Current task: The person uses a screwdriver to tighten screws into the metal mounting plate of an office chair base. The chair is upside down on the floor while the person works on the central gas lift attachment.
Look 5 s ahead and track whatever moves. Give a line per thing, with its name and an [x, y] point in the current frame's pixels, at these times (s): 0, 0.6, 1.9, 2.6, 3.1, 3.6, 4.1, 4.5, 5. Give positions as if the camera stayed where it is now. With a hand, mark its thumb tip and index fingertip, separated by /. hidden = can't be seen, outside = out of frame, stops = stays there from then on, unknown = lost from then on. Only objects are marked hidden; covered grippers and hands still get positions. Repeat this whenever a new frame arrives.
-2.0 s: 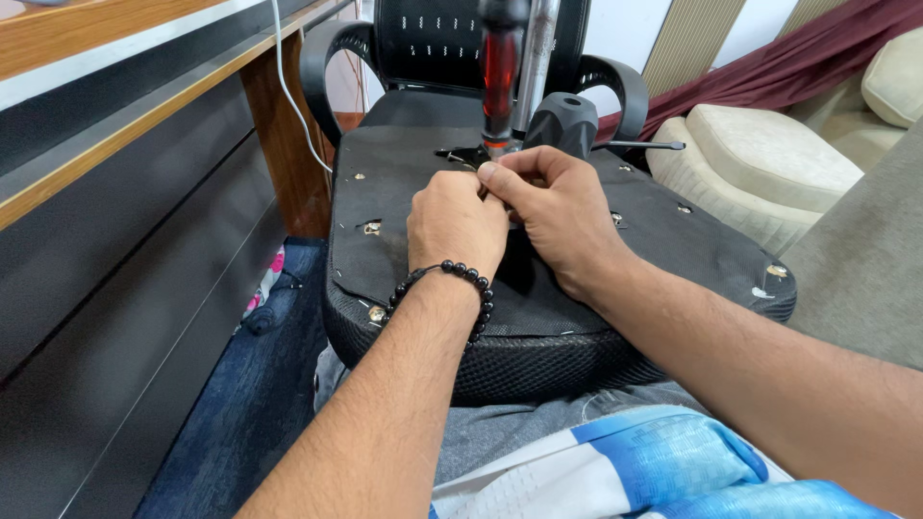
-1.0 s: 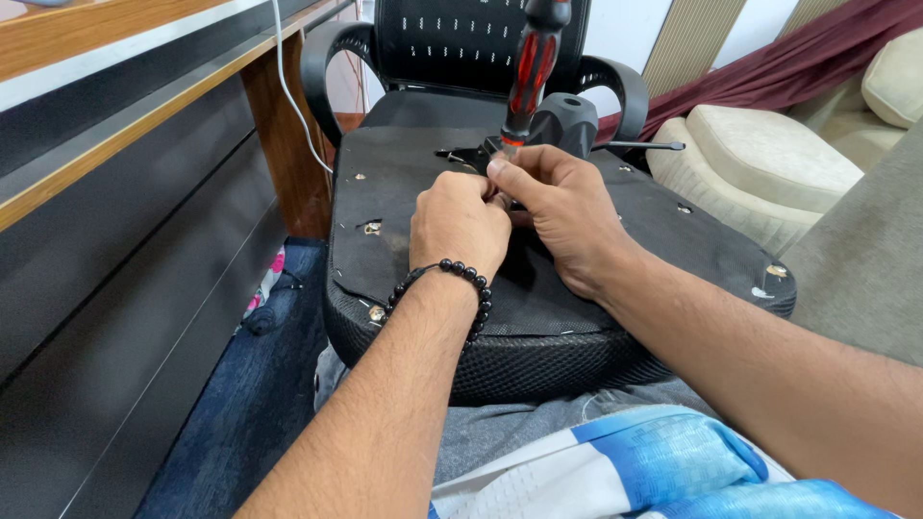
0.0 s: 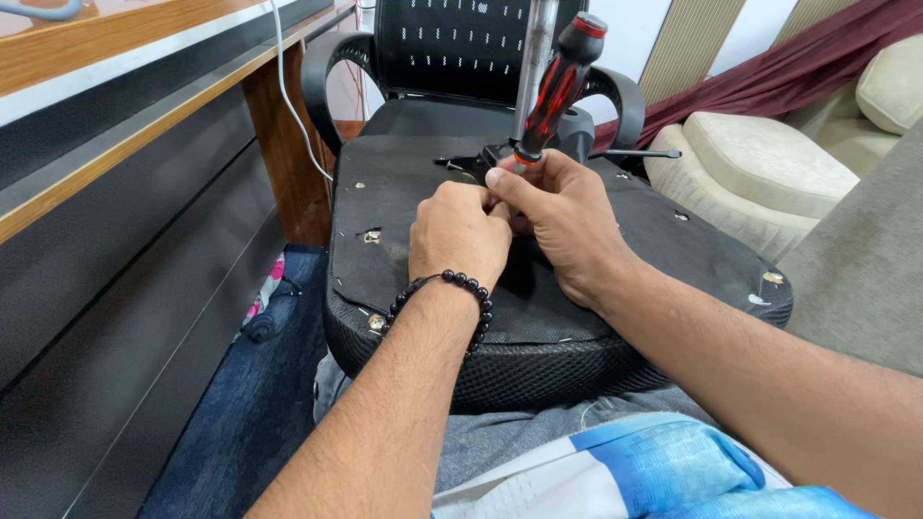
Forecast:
red and black screwdriver: [538, 130] [543, 137] [541, 160] [528, 153] [542, 162] [596, 151] [570, 159] [540, 141] [513, 137]
left hand: [510, 201]/[503, 215] [518, 201]/[517, 207] [555, 189]/[529, 185] [546, 181]/[505, 185] [559, 185]/[545, 167] [494, 228]/[490, 204] [495, 232]/[480, 215] [501, 226]/[489, 214] [511, 190]/[508, 200]
right hand: [498, 176]/[498, 172] [500, 153]/[540, 149] [503, 114]/[558, 116] [544, 147]/[579, 61] [537, 139]/[573, 94] [643, 99]/[687, 57] [605, 107]/[637, 65] [579, 75]/[578, 47] [500, 100]/[538, 49]

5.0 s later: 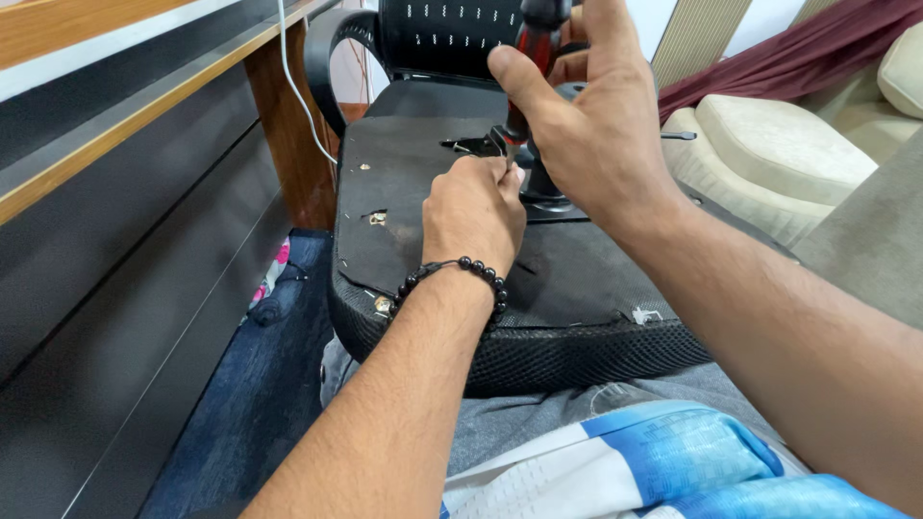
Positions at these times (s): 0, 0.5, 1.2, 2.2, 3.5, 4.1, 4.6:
red and black screwdriver: [521, 112] [549, 124] [536, 111] [546, 120] [533, 116] stops
left hand: [517, 170]/[513, 180] [537, 174]/[517, 176] [526, 165]/[522, 188] [538, 166]/[525, 190] [526, 160]/[519, 171] [534, 167]/[521, 174] [538, 172]/[517, 174]
right hand: [508, 71]/[550, 14] [533, 65]/[584, 9] [563, 85]/outside [573, 87]/[614, 32] [545, 75]/outside [533, 60]/outside [539, 52]/outside

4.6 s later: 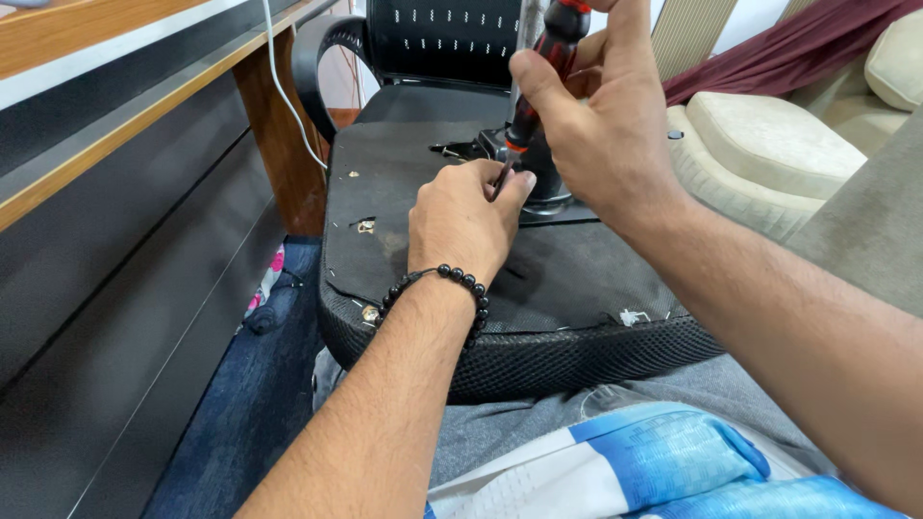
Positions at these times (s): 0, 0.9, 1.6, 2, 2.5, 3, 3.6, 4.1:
red and black screwdriver: [525, 118] [513, 122] [491, 127] [493, 121] [498, 115] [523, 107] [512, 109] [505, 110]
left hand: [526, 176]/[506, 178] [509, 171]/[504, 189] [500, 169]/[497, 194] [502, 169]/[497, 188] [503, 168]/[497, 186] [506, 177]/[499, 186] [504, 184]/[495, 185] [498, 180]/[494, 189]
right hand: [522, 59]/outside [501, 66]/outside [473, 75]/outside [476, 71]/outside [500, 69]/outside [534, 55]/outside [483, 65]/outside [505, 53]/outside

